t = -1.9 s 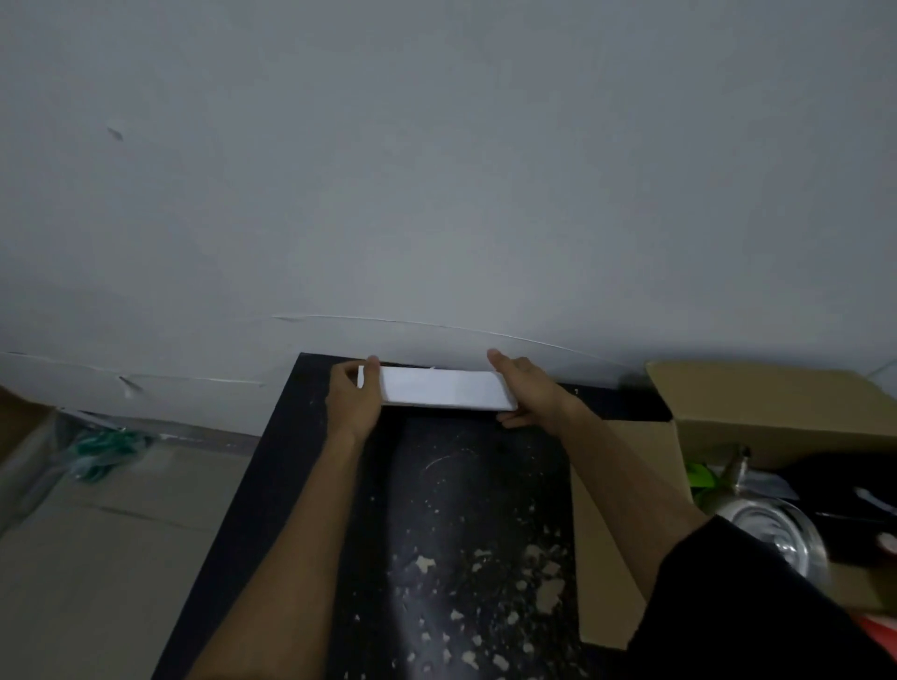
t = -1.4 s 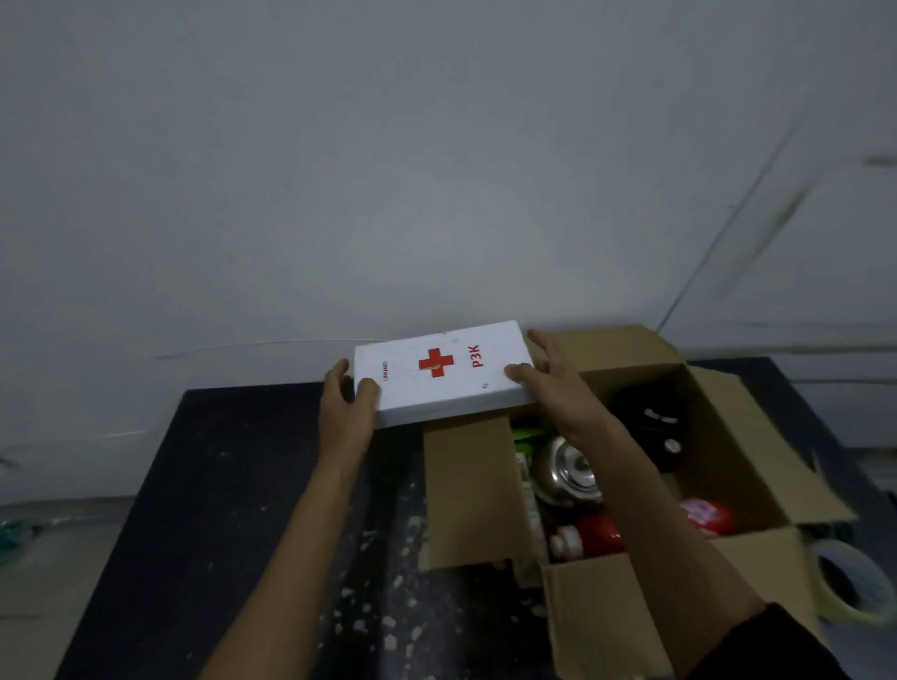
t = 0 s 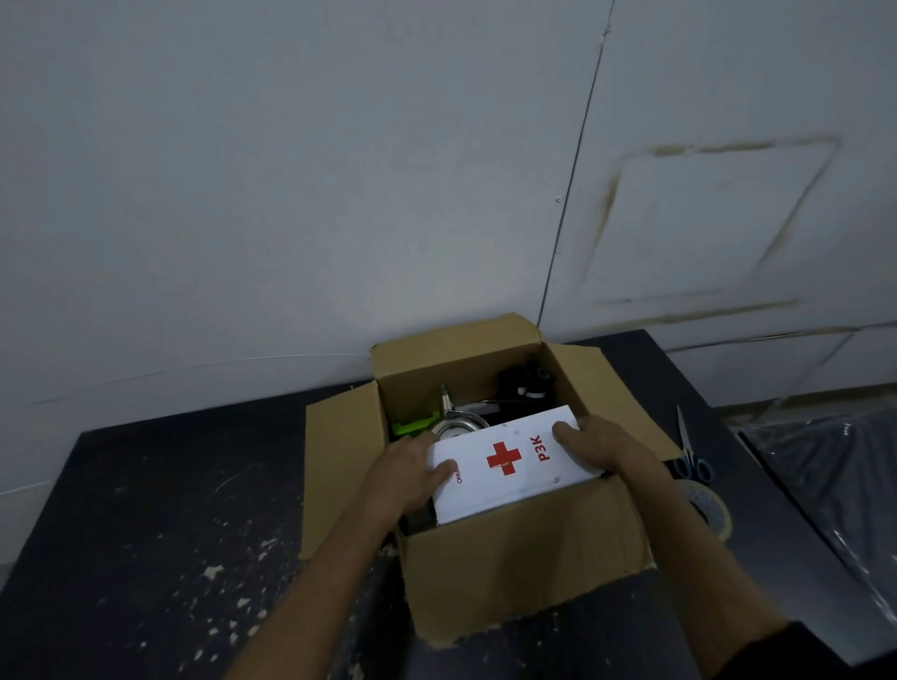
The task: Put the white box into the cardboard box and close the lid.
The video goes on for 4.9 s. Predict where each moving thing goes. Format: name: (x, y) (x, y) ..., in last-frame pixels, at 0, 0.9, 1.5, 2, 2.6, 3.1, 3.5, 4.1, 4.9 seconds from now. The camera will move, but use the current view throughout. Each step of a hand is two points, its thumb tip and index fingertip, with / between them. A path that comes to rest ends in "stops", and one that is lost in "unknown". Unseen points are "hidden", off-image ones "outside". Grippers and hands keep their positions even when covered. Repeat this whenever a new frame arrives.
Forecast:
brown cardboard box: (484, 477) (484, 477) (490, 474) (502, 482) (492, 474) stops
left hand: (453, 457)/(436, 435) (453, 463)/(430, 436) (388, 479)/(340, 463) (357, 457)/(313, 439) (517, 544)/(476, 472) (506, 520)/(488, 458) (412, 468)/(410, 453) (410, 489)/(369, 467) (466, 465)/(432, 444)
right hand: (554, 424)/(556, 439) (550, 446)/(560, 404) (607, 449)/(660, 434) (626, 427)/(702, 388) (559, 474)/(549, 449) (531, 461)/(534, 426) (491, 479)/(473, 452) (568, 426)/(580, 400) (551, 435)/(540, 382)

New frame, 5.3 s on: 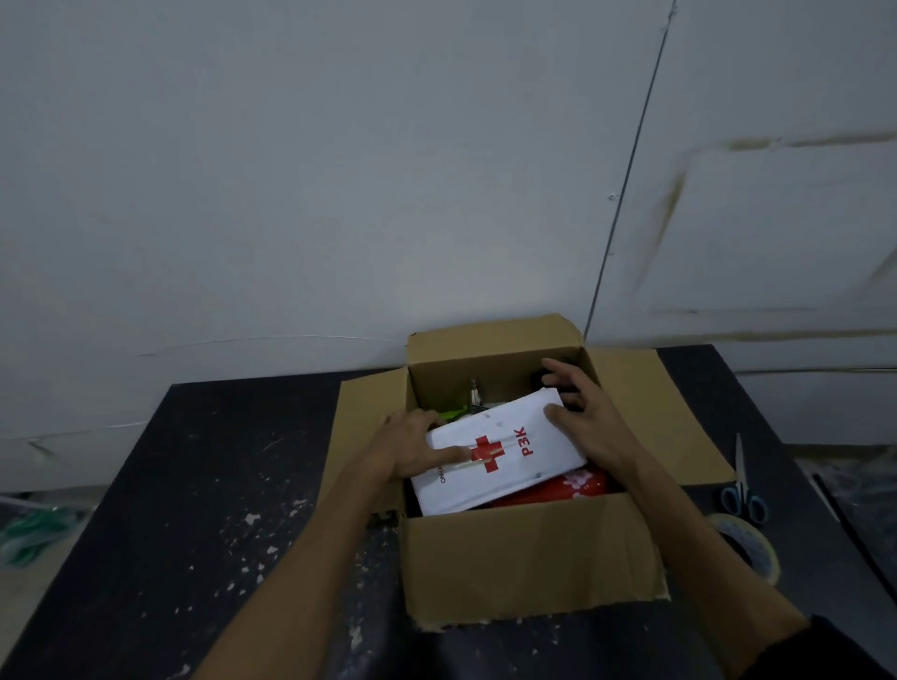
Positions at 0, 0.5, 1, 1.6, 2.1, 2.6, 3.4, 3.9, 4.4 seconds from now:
white first-aid box with red cross: (495, 453) (468, 431) (442, 426) (421, 433) (421, 434) (426, 437) (426, 438) (427, 440) (431, 443)
left hand: (471, 450)/(448, 429) (430, 361)/(431, 368) (403, 375)/(388, 361) (414, 404)/(403, 390) (415, 423)/(406, 393) (428, 433)/(414, 395) (433, 421)/(419, 384) (429, 409)/(420, 377) (353, 425)/(336, 425)
right hand: (548, 404)/(545, 362) (510, 404)/(506, 399) (493, 427)/(486, 450) (445, 446)/(438, 459) (416, 456)/(426, 433) (423, 451)/(443, 414) (426, 445)/(436, 405) (425, 435)/(433, 401) (429, 437)/(440, 406)

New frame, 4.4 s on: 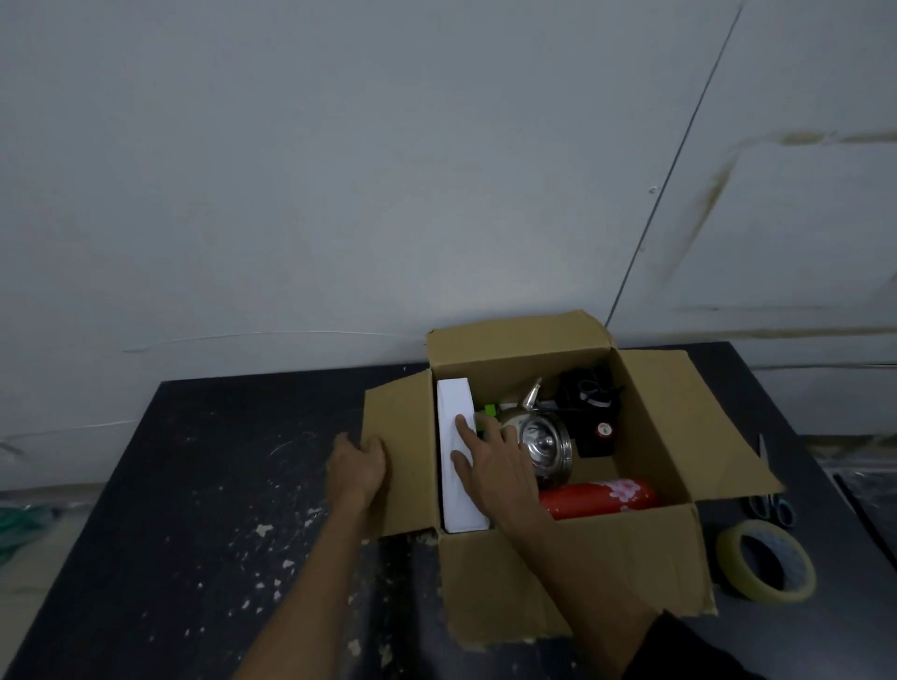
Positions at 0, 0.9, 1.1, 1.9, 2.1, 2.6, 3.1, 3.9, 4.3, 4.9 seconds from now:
white first-aid box with red cross: (460, 456) (471, 528) hidden hidden hidden hidden hidden hidden hidden hidden
brown cardboard box: (549, 480) (549, 484) (547, 479) (557, 493) (571, 502) (555, 485) (558, 500) (555, 473) (544, 456) (543, 443)
left hand: (371, 437)/(349, 434) (473, 458)/(453, 417) (488, 464)/(456, 416) (504, 471)/(464, 415) (507, 470)/(466, 415) (503, 478)/(476, 427) (520, 571)/(490, 495) (470, 479)/(443, 445) (467, 444)/(415, 417) (465, 371)/(428, 350)
right hand: (456, 449)/(464, 413) (508, 397)/(470, 418) (504, 408)/(486, 414) (767, 447)/(820, 442) (734, 452)/(777, 409) (597, 556)/(590, 484) (632, 643)/(600, 525) (608, 428)/(649, 373) (595, 425)/(648, 379) (600, 342)/(604, 342)

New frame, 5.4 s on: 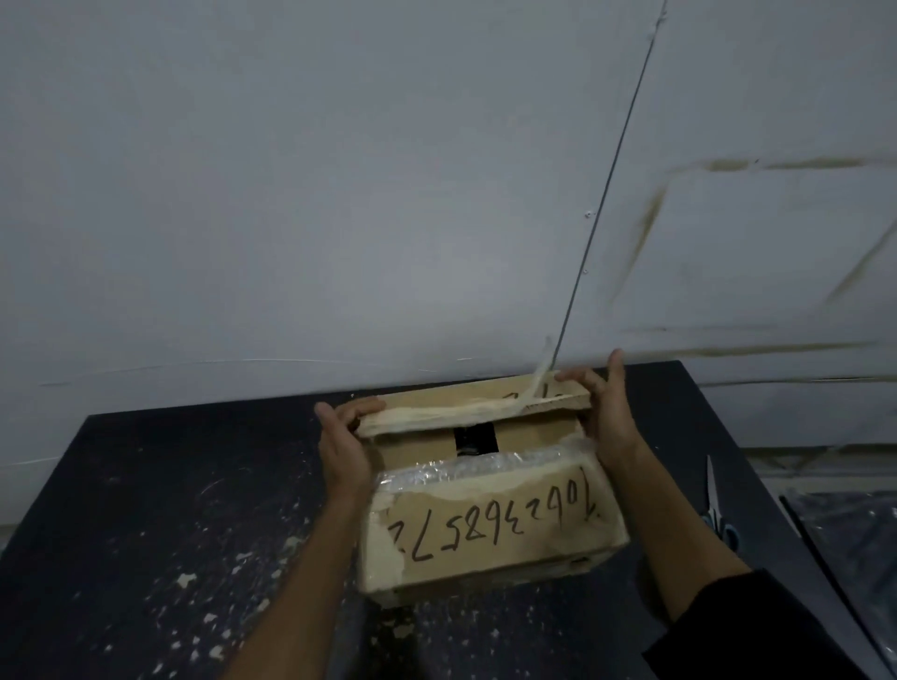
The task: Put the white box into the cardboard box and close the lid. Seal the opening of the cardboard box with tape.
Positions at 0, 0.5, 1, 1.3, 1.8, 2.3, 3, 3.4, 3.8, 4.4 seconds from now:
brown cardboard box: (488, 484) (486, 493) (483, 488) (480, 481) (481, 486) (469, 503) (479, 511) stops
roll of clear yellowish tape: (732, 617) (732, 617) (732, 617) (732, 617) (732, 617) (732, 617) (742, 615) (757, 593) (749, 569) (682, 507)
left hand: (327, 401)/(385, 406) (433, 490)/(398, 440) (428, 488)/(394, 441) (415, 467)/(384, 423) (434, 473)/(406, 427) (601, 502)/(590, 444) (671, 572)/(678, 529) (693, 557)/(694, 506) (701, 512)/(676, 460) (590, 422)/(616, 430)
right hand: (605, 352)/(552, 384) (582, 439)/(567, 428) (566, 435)/(587, 417) (576, 429)/(573, 434) (585, 430)/(578, 432) (656, 474)/(647, 478) (725, 630)/(714, 608) (737, 574)/(730, 566) (734, 462)/(678, 493) (691, 490)/(656, 460)

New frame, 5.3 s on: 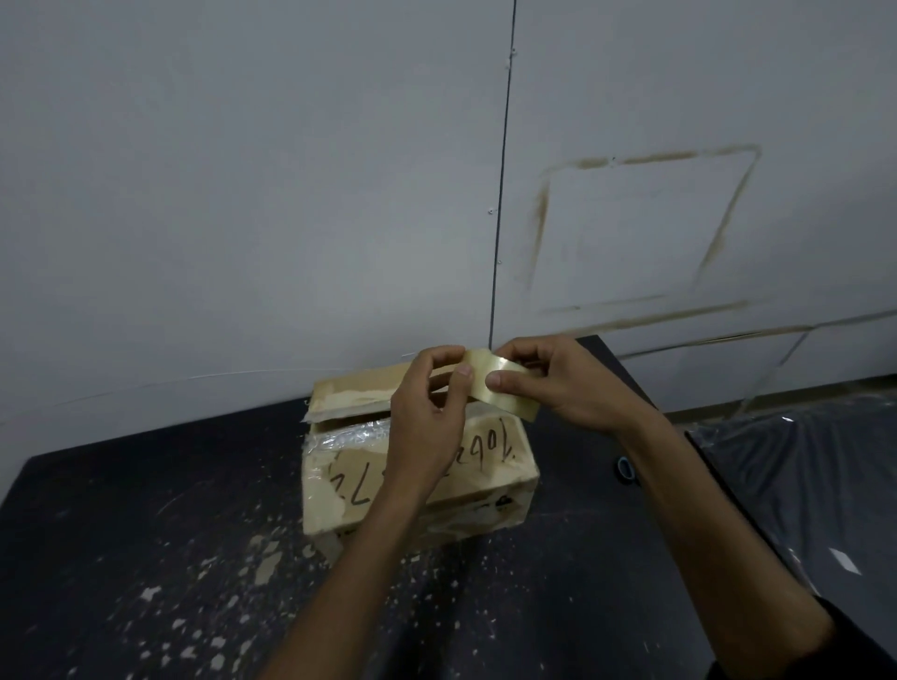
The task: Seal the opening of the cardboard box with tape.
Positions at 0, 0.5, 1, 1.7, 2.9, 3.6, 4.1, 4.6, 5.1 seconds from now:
roll of clear yellowish tape: (500, 384) (471, 384) (429, 389) (387, 368) (327, 362) (312, 362) (330, 400) (344, 397) (336, 406)
left hand: (463, 364)/(466, 352) (443, 362)/(442, 373) (402, 365)/(412, 383) (354, 356)/(380, 390) (326, 373)/(353, 367) (318, 380)/(328, 376) (322, 426)/(328, 426) (307, 428)/(313, 427) (303, 444)/(311, 444)
right hand: (491, 376)/(484, 373) (470, 374)/(464, 371) (444, 385)/(435, 384) (412, 398)/(410, 375) (381, 350)/(399, 302) (383, 372)/(379, 315) (378, 399)/(379, 376) (398, 403)/(399, 366) (387, 415)/(378, 378)

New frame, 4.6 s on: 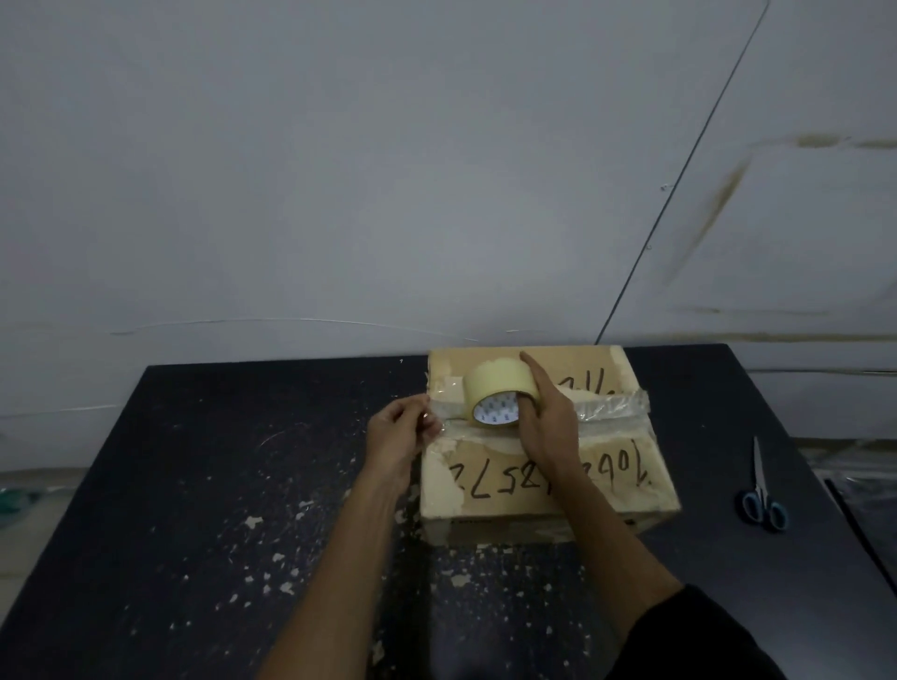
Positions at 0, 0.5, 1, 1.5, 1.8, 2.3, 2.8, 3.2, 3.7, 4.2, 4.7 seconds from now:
roll of clear yellowish tape: (500, 391) (488, 396) (487, 396) (489, 396) (490, 398) (504, 395) (492, 392) (520, 393) (534, 393) (558, 391) (564, 393)
left hand: (425, 402)/(431, 402) (417, 416)/(426, 418) (411, 414)/(424, 412) (421, 419)/(426, 425) (390, 414)/(410, 404) (439, 427)/(416, 396) (454, 435)/(440, 391) (477, 441)/(452, 391) (491, 441)/(465, 390) (506, 441)/(477, 392) (540, 440)/(495, 390)
right hand: (527, 395)/(529, 352) (511, 404)/(504, 361) (513, 408)/(506, 359) (511, 407)/(507, 361) (512, 405)/(508, 364) (526, 401)/(521, 368) (511, 399)/(518, 361) (539, 402)/(544, 355) (565, 403)/(555, 351) (587, 401)/(579, 347) (591, 404)/(593, 362)

